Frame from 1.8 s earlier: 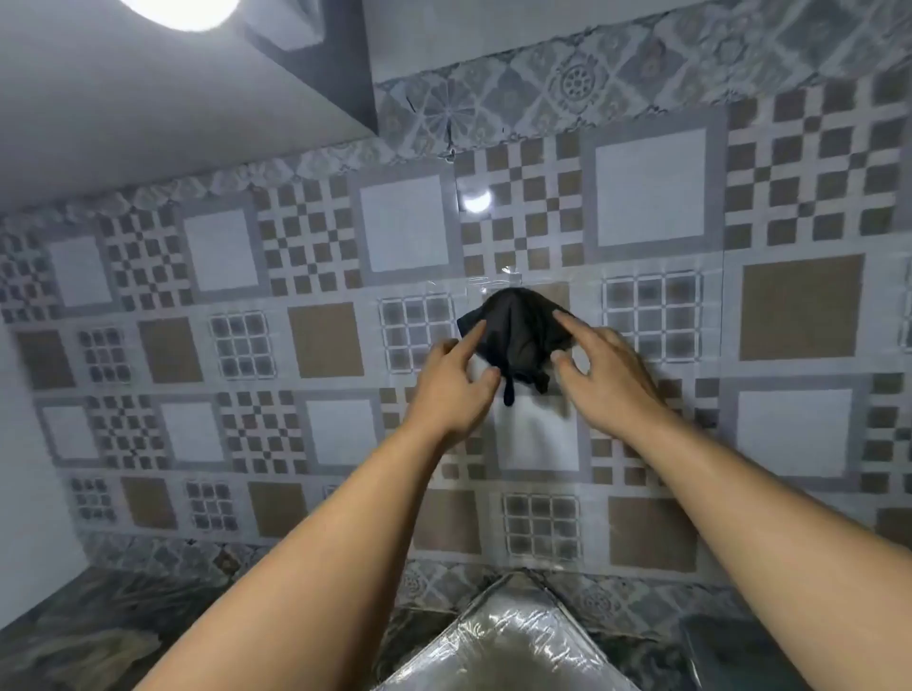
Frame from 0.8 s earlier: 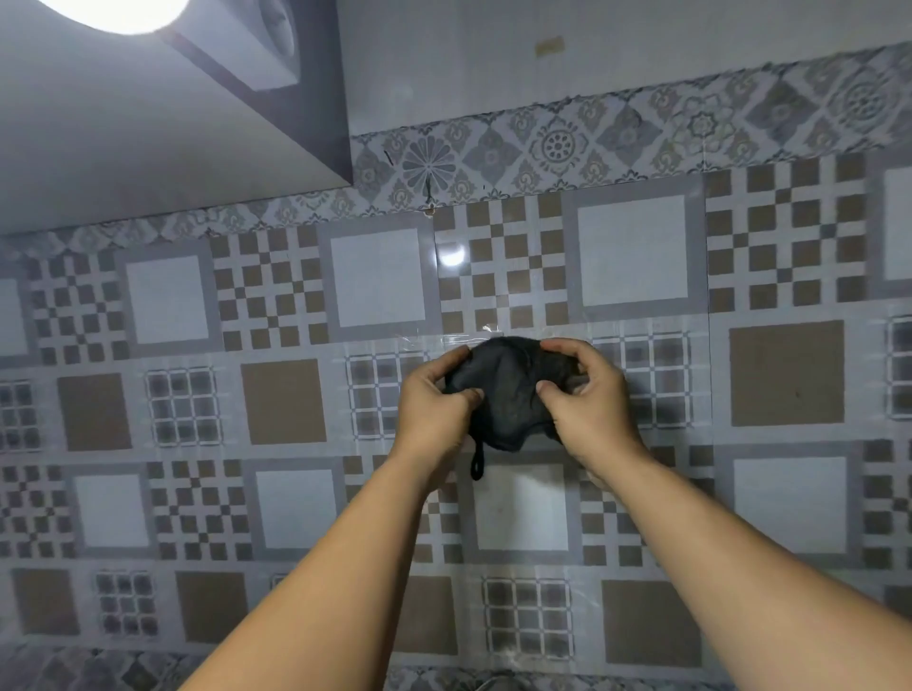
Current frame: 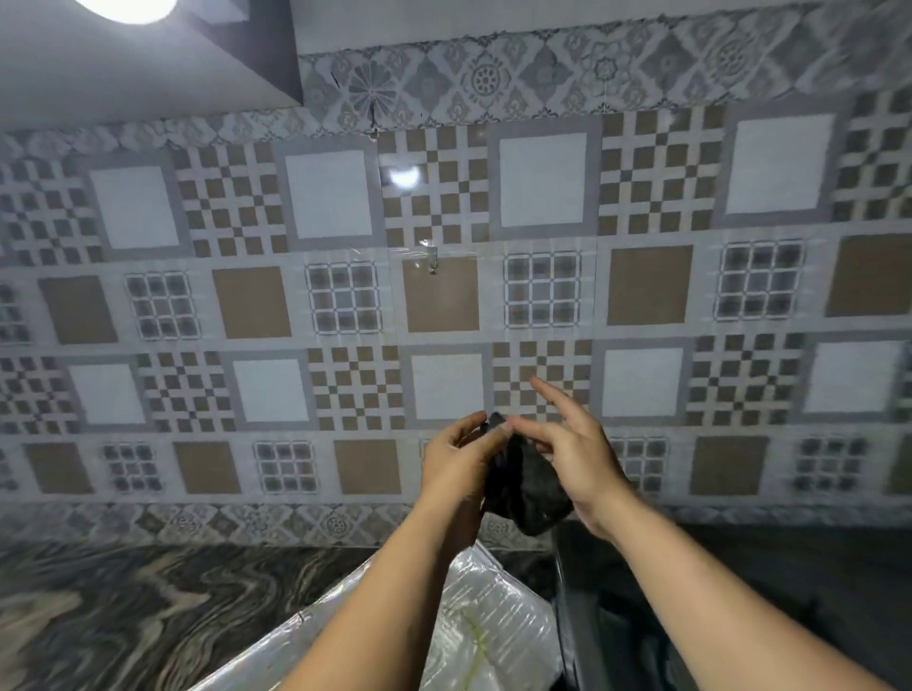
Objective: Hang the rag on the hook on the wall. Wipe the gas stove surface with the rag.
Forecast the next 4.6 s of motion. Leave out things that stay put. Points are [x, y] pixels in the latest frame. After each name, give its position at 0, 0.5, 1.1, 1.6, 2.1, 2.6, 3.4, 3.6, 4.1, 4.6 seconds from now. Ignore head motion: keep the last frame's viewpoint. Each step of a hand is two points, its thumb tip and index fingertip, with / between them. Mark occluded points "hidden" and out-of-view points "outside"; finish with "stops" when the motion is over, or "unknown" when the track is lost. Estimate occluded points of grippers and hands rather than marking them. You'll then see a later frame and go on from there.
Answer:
dark gray rag: [524, 482] [596, 585] [710, 572] [588, 504] [566, 538] [573, 535] [644, 521] [674, 522] [758, 536] [855, 539]
left hand: [512, 433]/[494, 415] [572, 562]/[569, 503] [610, 570]/[601, 531] [583, 585]/[565, 544] [593, 585]/[567, 555] [593, 581]/[556, 536] [634, 551]/[578, 495] [648, 552]/[588, 495] [685, 557]/[625, 496] [693, 557]/[630, 496]
right hand: [518, 419]/[526, 374] [600, 550]/[606, 479] [688, 557]/[676, 482] [576, 496]/[561, 460] [556, 529]/[532, 483] [563, 531]/[554, 496] [628, 517]/[617, 487] [662, 515]/[650, 487] [739, 519]/[733, 490] [834, 519]/[828, 490]

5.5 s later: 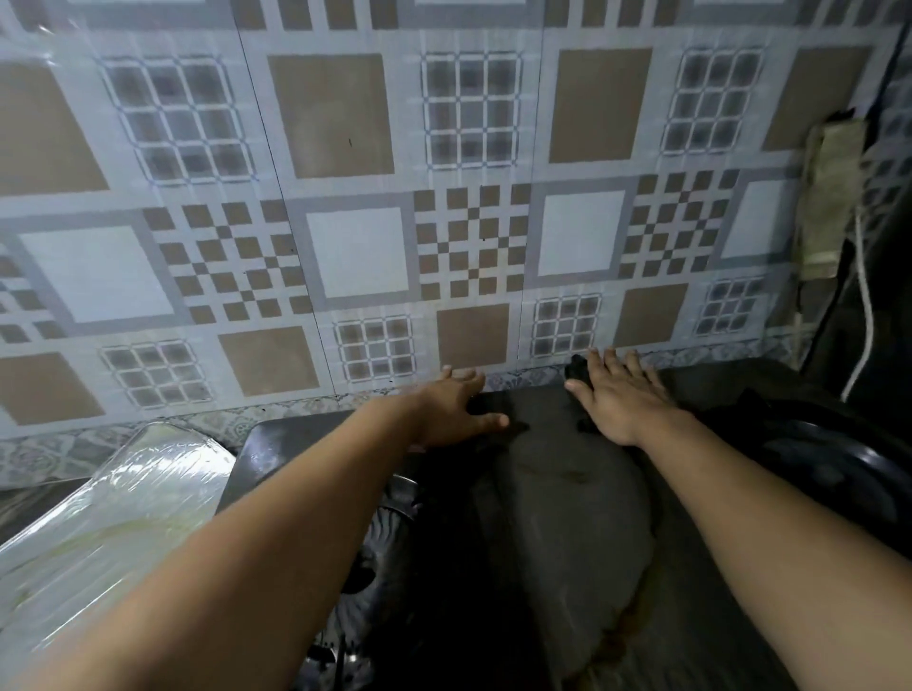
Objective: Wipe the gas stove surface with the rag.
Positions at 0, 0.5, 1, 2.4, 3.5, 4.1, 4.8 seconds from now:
dark gray rag: [593, 390] [589, 386] [512, 417] hidden [583, 395] [515, 471] [625, 441]
left hand: [507, 422]/[484, 372] [501, 424]/[483, 381] [503, 409]/[486, 379] [502, 416]/[483, 379] [501, 408]/[484, 378] [496, 396]/[483, 380] [500, 406]/[481, 381]
right hand: [570, 377]/[592, 347] [563, 380]/[580, 349] [503, 413]/[491, 364] [709, 386]/[737, 367] [536, 398]/[573, 359] [475, 494]/[475, 436] [596, 443]/[617, 400]

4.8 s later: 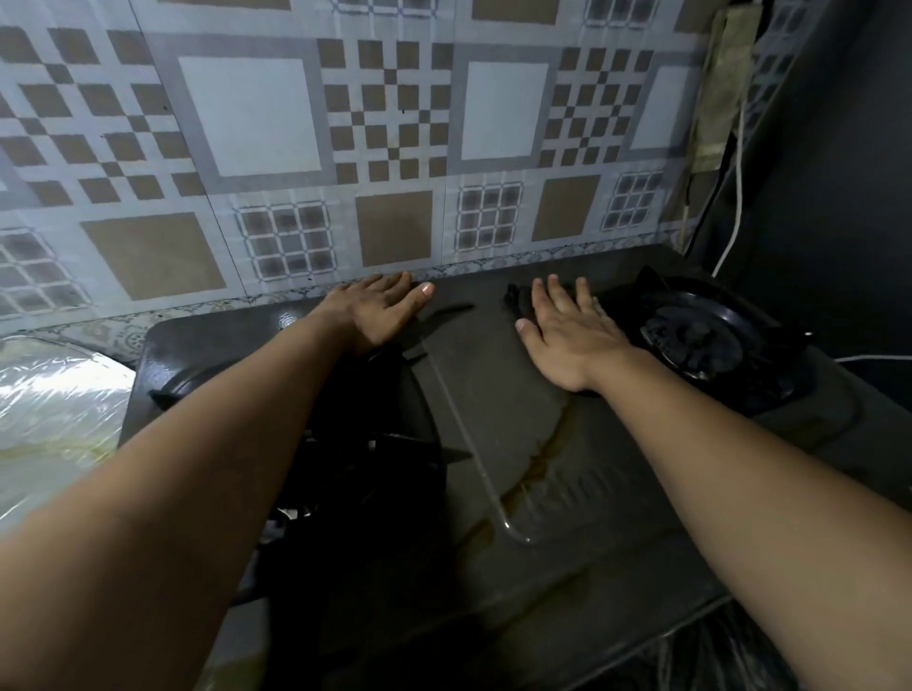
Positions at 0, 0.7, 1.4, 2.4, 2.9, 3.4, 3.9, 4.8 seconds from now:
dark gray rag: [546, 315] [484, 370] [574, 393] [498, 503] [544, 513] [600, 540] [679, 498] [875, 405]
left hand: [432, 288]/[410, 270] [430, 296]/[413, 270] [422, 305]/[425, 278] [431, 312]/[414, 287] [528, 306]/[503, 292] [637, 423]/[629, 372] [625, 406]/[633, 368] [647, 411]/[651, 377]
right hand: [521, 317]/[540, 280] [460, 379]/[469, 332] [572, 402]/[567, 351] [484, 531]/[488, 450] [514, 530]/[504, 457] [567, 580]/[554, 490] [672, 520]/[651, 447] [859, 405]/[842, 367]

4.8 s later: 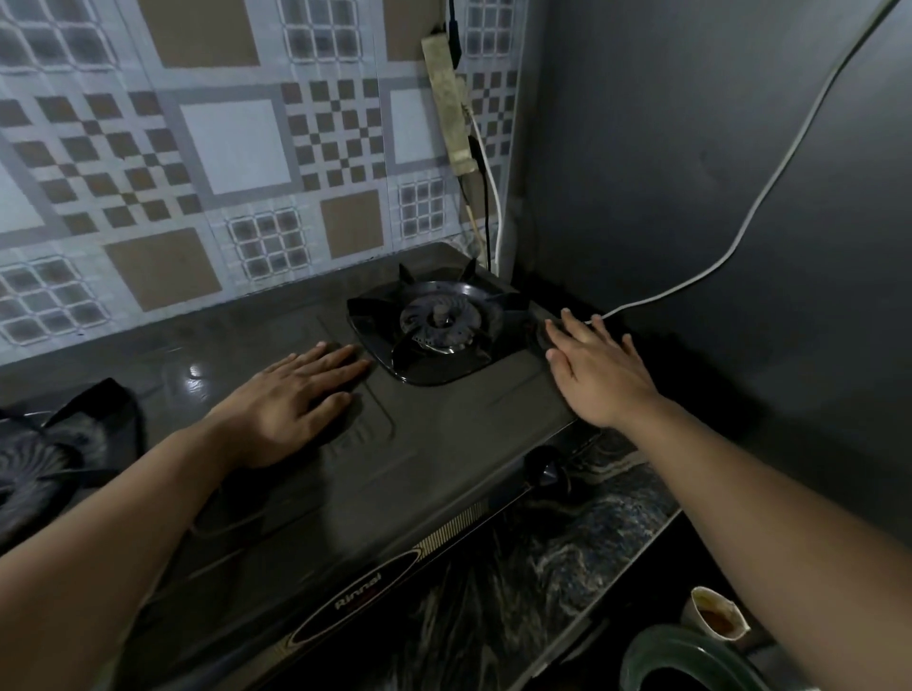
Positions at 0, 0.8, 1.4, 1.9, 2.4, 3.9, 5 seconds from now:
dark gray rag: [569, 346] [554, 313] [491, 277] [491, 279] [561, 320] [288, 490] outside
left hand: [344, 392]/[371, 361] [346, 389]/[370, 350] [349, 386]/[371, 346] [350, 387]/[374, 347] [346, 391]/[369, 351] outside outside
right hand: [550, 349]/[548, 321] [533, 298]/[510, 286] [477, 255]/[466, 245] [485, 265]/[469, 258] [554, 314]/[554, 296] [261, 499]/[283, 430] outside

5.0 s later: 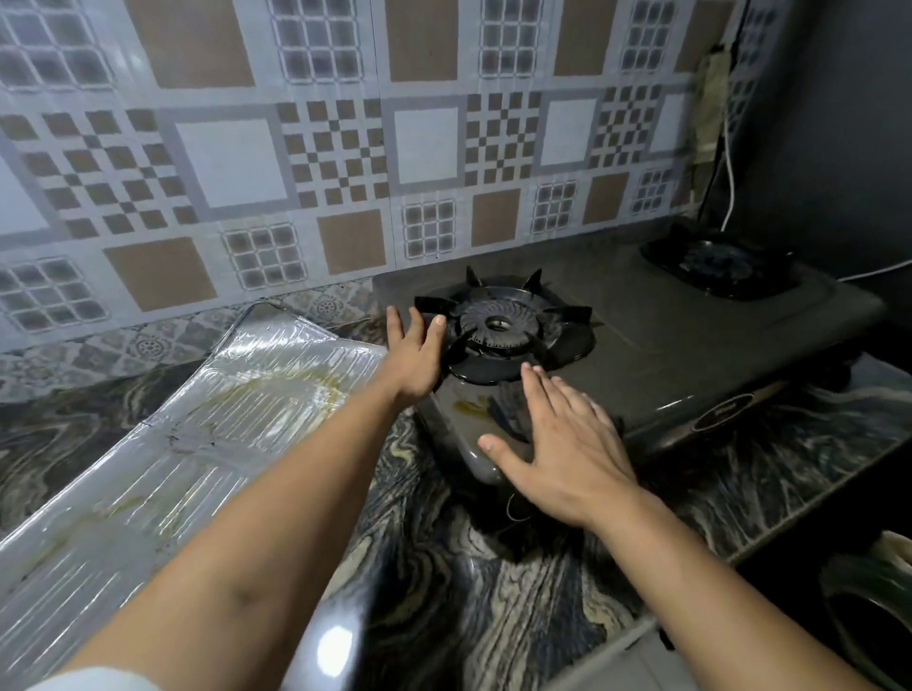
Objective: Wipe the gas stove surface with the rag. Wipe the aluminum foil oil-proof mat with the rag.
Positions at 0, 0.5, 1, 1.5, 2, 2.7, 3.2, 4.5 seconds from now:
dark gray rag: [543, 415] [499, 438] [469, 416] [479, 423] [547, 434] [656, 363] [471, 377] outside
left hand: [442, 320]/[415, 313] [443, 322]/[414, 311] [432, 302]/[418, 304] [446, 328]/[417, 309] [444, 330]/[414, 309] [419, 340]/[377, 326] [269, 479]/[218, 463] outside
right hand: [485, 432]/[527, 359] [441, 470]/[436, 425] [426, 434]/[426, 378] [437, 452]/[418, 406] [539, 438]/[526, 401] [662, 360]/[649, 343] [478, 370]/[452, 337] outside

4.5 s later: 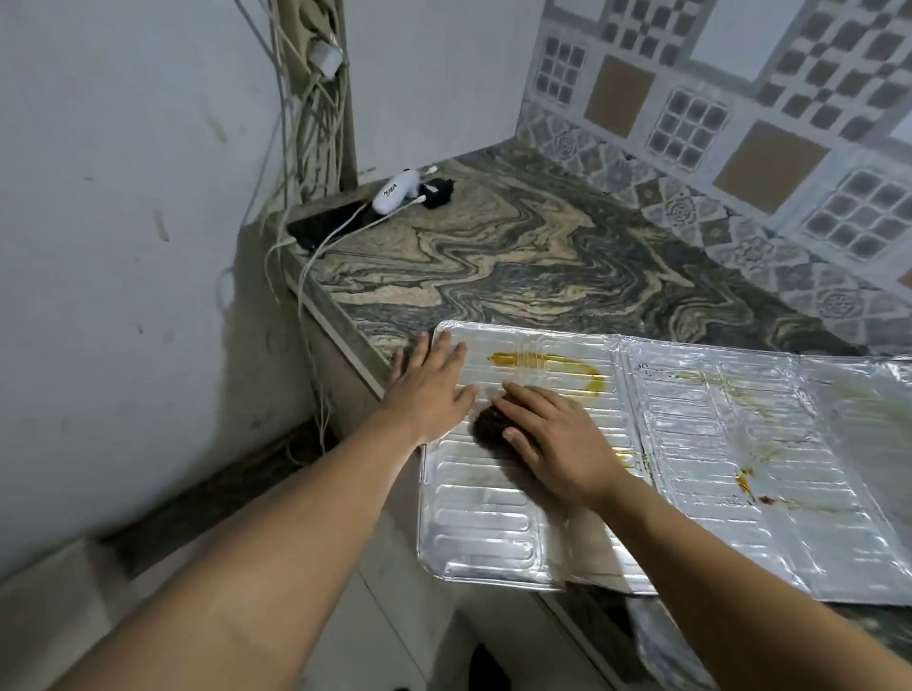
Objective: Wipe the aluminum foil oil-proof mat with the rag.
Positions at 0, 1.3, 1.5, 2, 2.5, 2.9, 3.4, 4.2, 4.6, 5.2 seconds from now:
dark gray rag: [506, 426] [500, 346] [501, 377] [528, 483] [551, 512] [559, 501] [559, 371] [576, 424] [623, 504] [616, 361]
left hand: [474, 381]/[462, 338] [468, 378]/[460, 342] [468, 379]/[461, 338] [469, 378]/[463, 337] [488, 376]/[508, 320] [544, 395]/[532, 353] [536, 391]/[530, 352] [537, 391]/[530, 350] [562, 408]/[531, 353] [559, 416]/[542, 366]
right hand: [505, 428]/[495, 398] [498, 355]/[487, 324] [502, 389]/[487, 358] [540, 506]/[507, 461] [565, 534]/[533, 484] [572, 519]/[546, 469] [562, 379]/[544, 348] [581, 444]/[558, 404] [644, 527]/[608, 481] [624, 373]/[606, 341]

